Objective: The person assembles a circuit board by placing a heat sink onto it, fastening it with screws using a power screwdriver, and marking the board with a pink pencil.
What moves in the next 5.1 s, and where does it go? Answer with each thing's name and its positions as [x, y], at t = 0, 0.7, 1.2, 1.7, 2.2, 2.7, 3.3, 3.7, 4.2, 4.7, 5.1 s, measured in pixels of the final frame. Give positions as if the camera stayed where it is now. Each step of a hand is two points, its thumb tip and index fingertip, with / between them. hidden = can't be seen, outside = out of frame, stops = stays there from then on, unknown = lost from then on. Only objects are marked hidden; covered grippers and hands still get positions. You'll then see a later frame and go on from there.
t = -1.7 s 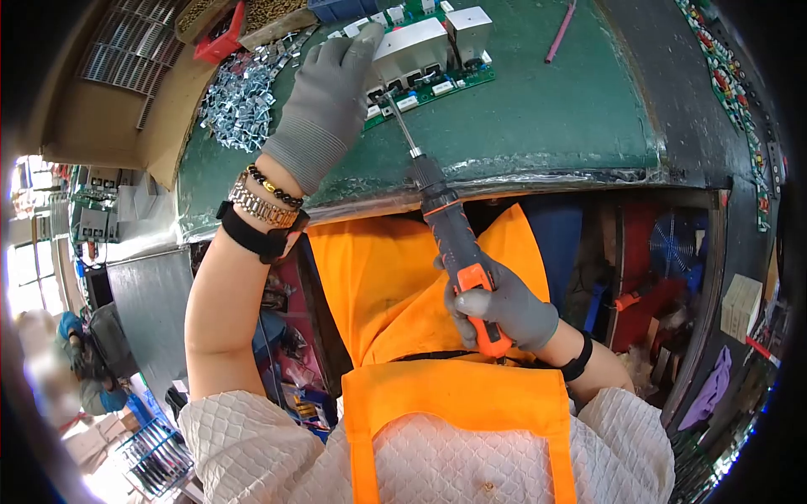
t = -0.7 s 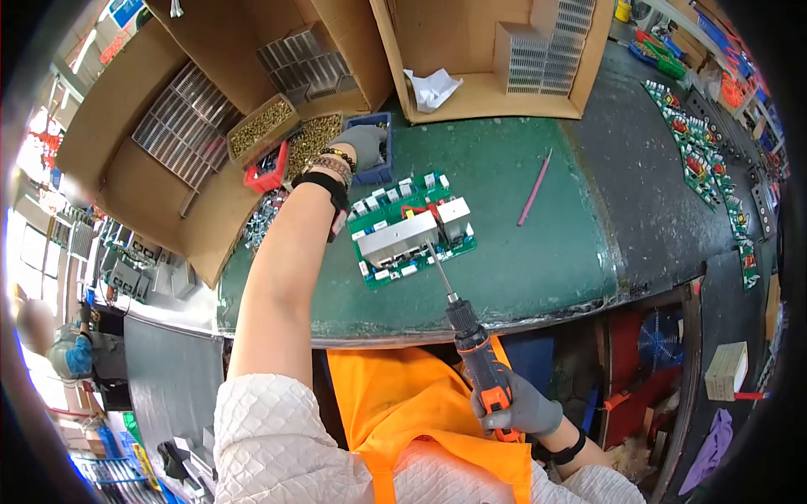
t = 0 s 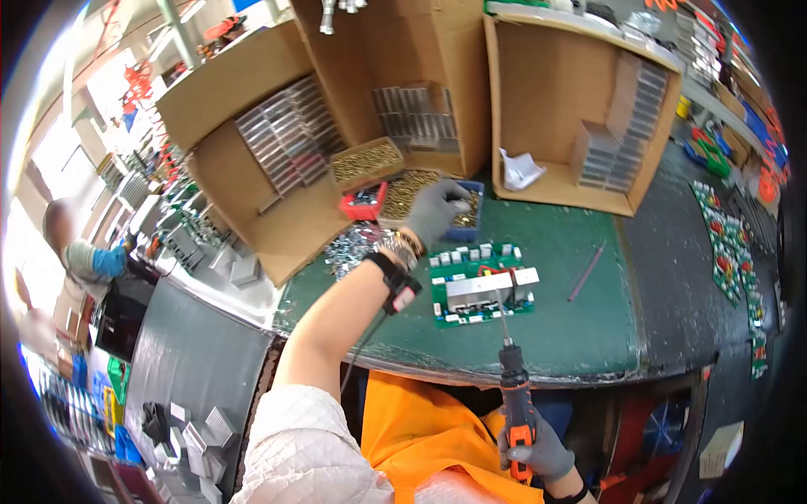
black and orange power screwdriver: [517, 401] [484, 417] [482, 429] [470, 418] [494, 402] [494, 397] [494, 399] [498, 399] [493, 400] [486, 399] [487, 402]
brass screw: hidden [425, 324] [418, 345] [413, 336] [462, 298] [464, 299] [463, 301] [469, 300] [463, 299] [442, 292] [447, 289]
small metal clip: hidden hidden hidden hidden hidden hidden hidden hidden hidden [414, 240] [448, 281]
left hand: [463, 206]/[465, 197] [414, 312]/[427, 318] [415, 331]/[418, 344] [405, 323]/[415, 328] [337, 225]/[338, 220] [345, 223]/[348, 223] [356, 239]/[359, 230] [340, 241]/[343, 239] [372, 239]/[376, 233] [408, 250]/[412, 242] [443, 289]/[447, 270]
right hand: [509, 455]/[507, 409] [478, 470]/[485, 425] [472, 481]/[487, 440] [470, 474]/[468, 434] [485, 456]/[493, 416] [484, 450]/[492, 413] [484, 452]/[492, 414] [487, 453]/[495, 415] [483, 453]/[491, 416] [477, 457]/[482, 414] [479, 457]/[482, 416]

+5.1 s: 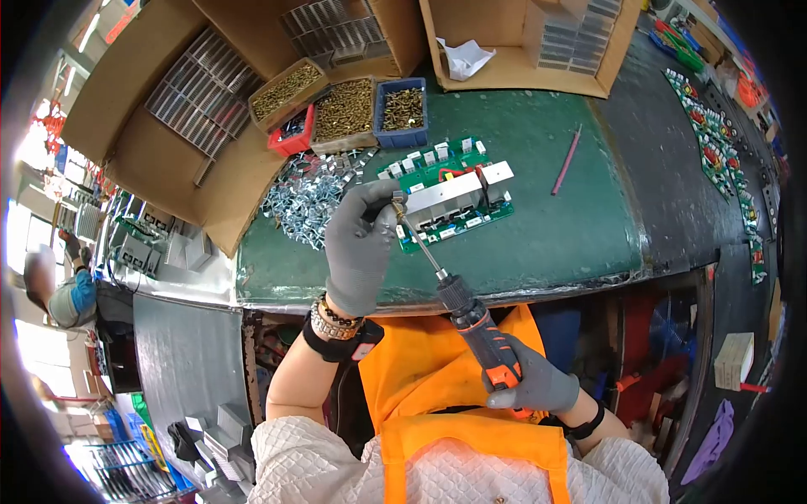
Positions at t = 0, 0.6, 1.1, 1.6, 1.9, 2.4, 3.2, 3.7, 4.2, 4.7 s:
black and orange power screwdriver: [482, 334] [552, 317] [548, 303] [539, 309] [537, 308] [579, 348] [572, 295] [550, 292] [488, 300] [458, 310]
green circuit board: [448, 194] [449, 188] [447, 196] [448, 195] [452, 194] [481, 212] [430, 196] stops
brass screw: [400, 209] [508, 206] [499, 202] [499, 200] [500, 198] hidden hidden hidden hidden hidden
small metal clip: [398, 199] [507, 199] [497, 198] [498, 197] [498, 196] hidden hidden hidden hidden hidden
brass screw: hidden hidden hidden hidden hidden hidden hidden hidden [361, 162] [323, 205]
left hand: [395, 210]/[395, 186] [484, 205]/[494, 171] [492, 205]/[492, 156] [490, 202]/[489, 161] [489, 199]/[488, 160] [521, 267]/[515, 221] [371, 161]/[371, 153] [350, 117]/[351, 114] [344, 161]/[358, 163] [311, 189]/[326, 191]
right hand: [487, 404]/[480, 350] [548, 372]/[552, 327] [551, 356]/[546, 317] [547, 361]/[528, 336] [546, 357]/[522, 336] [592, 409]/[553, 367] [581, 365]/[549, 312] [557, 365]/[531, 305] [495, 391]/[483, 317] [467, 392]/[459, 321]

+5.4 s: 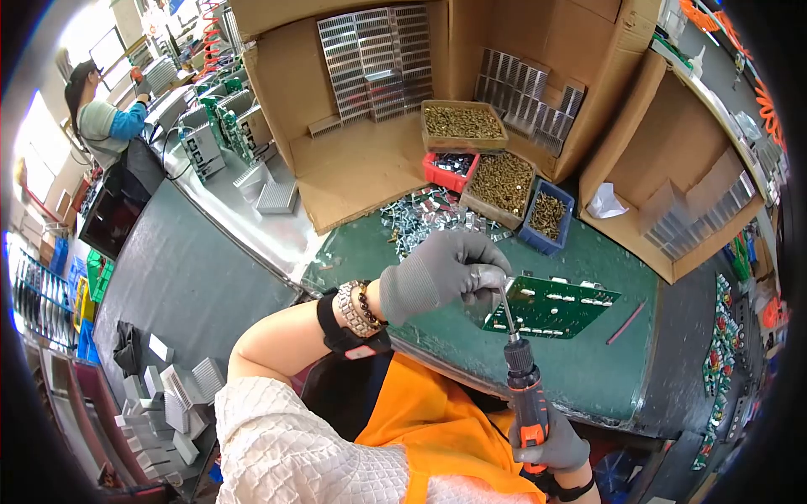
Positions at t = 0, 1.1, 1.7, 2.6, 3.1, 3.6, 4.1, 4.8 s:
black and orange power screwdriver: [527, 397] [593, 378] [567, 412] [536, 420] stops
small aluminium heat sink: hidden hidden [491, 194] [518, 255] [534, 263] [533, 264] hidden hidden
brass screw: [502, 289] [620, 273] [583, 290] [530, 305] stops
left hand: [504, 277]/[504, 278] [397, 75]/[388, 76] [512, 178]/[512, 156] [535, 247]/[531, 244] [578, 256]/[550, 270] [575, 262]/[542, 279] [548, 285]/[527, 281] [554, 280]/[541, 285]
right hand: [515, 460]/[515, 408] [575, 436]/[567, 392] [543, 471]/[549, 415] [521, 470]/[524, 436] [528, 468]/[524, 437] [524, 467]/[523, 441] [519, 468]/[517, 436] [520, 472]/[521, 435]

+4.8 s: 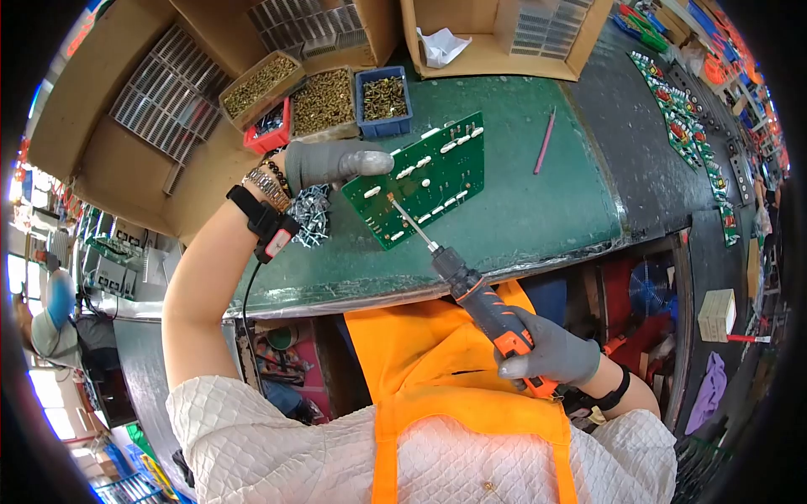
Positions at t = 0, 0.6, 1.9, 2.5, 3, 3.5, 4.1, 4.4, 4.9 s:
black and orange power screwdriver: [485, 306] [483, 306] [479, 307] [493, 325] [518, 320] [517, 312] [499, 319] [495, 326] [498, 328]
brass screw: hidden hidden hidden hidden hidden hidden [362, 196] [359, 210] [363, 225]
left hand: [386, 157]/[399, 167] [392, 158]/[409, 175] [390, 165]/[396, 173] [379, 130]/[394, 144] [333, 118]/[328, 114] [312, 89]/[313, 81] [356, 203]/[358, 183] [358, 227]/[355, 204] [361, 239]/[361, 220]
right hand: [500, 373]/[488, 326] [500, 381]/[499, 356] [490, 386]/[489, 353] [524, 401]/[502, 350] [531, 376]/[501, 326] [540, 398]/[519, 333] [524, 409]/[512, 330] [522, 412]/[512, 336] [521, 406]/[515, 327]

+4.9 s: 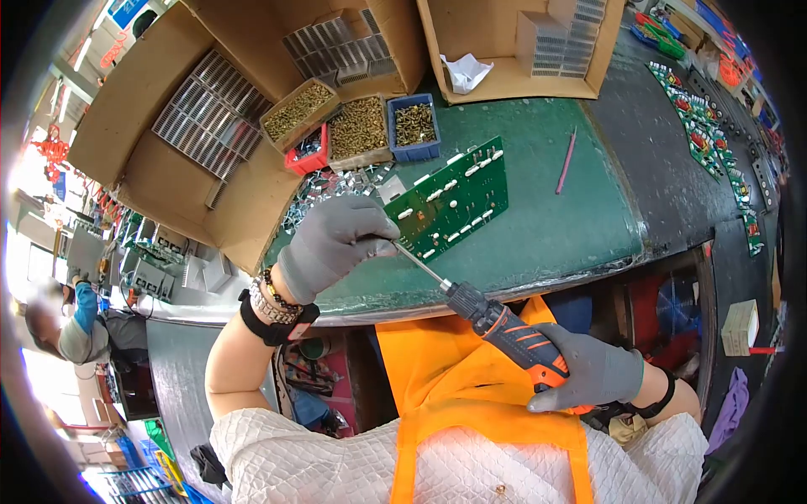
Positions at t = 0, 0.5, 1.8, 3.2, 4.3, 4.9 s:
black and orange power screwdriver: [513, 336] [504, 325] [470, 331] [501, 317] [493, 351] [492, 354]
green circuit board: [449, 200] [446, 202] [448, 201] [447, 201] [475, 217] [477, 217]
small aluminium heat sink: [391, 190] hidden hidden hidden [421, 221] [424, 224]
left hand: [391, 253]/[391, 236] [401, 191]/[398, 148] [406, 198]/[414, 191] [405, 197]/[416, 184] [431, 258]/[427, 197] [434, 262]/[430, 200]
right hand: [530, 410]/[531, 337] [520, 391]/[515, 341] [479, 400]/[484, 377] [523, 357]/[505, 343] [492, 405]/[491, 366] [503, 400]/[503, 384]

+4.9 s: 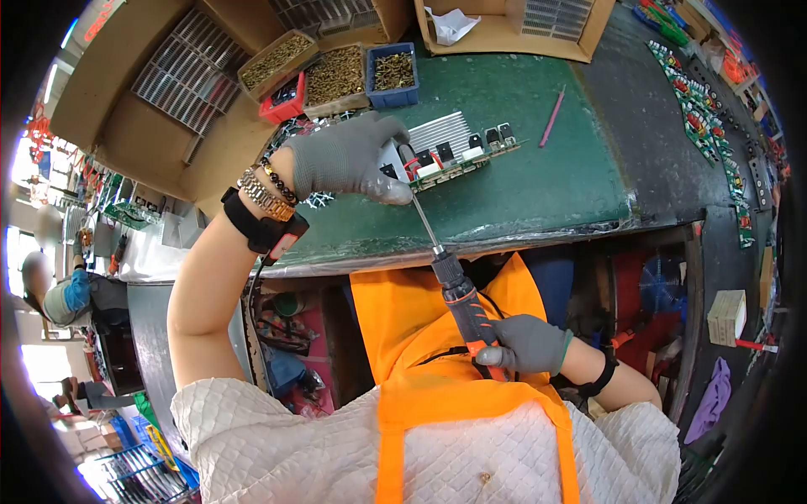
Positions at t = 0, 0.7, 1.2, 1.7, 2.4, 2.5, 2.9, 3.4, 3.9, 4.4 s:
black and orange power screwdriver: [465, 309] [478, 302] [463, 304] [518, 293] [497, 203] [491, 203] [468, 205] [465, 196] [462, 185] [471, 180]
green circuit board: [451, 157] [442, 160] [440, 158] [421, 142] stops
small aluminium heat sink: [392, 160] [386, 147] [383, 143] [373, 134] [360, 123] stops
left hand: [402, 202]/[402, 140] [393, 180]/[396, 131] [396, 173]/[398, 134] [372, 128]/[388, 120] [339, 74]/[336, 71] [341, 65]/[339, 61] [339, 80]/[346, 76] [329, 67]/[340, 75] [337, 71]/[341, 79] [351, 68]/[355, 70]
right hand: [476, 359]/[477, 343] [483, 369]/[473, 332] [463, 374]/[458, 341] [520, 372]/[513, 312] [511, 285]/[497, 235] [505, 281]/[493, 230] [487, 284]/[470, 227] [484, 274]/[470, 219] [482, 253]/[467, 214] [494, 242]/[471, 202]

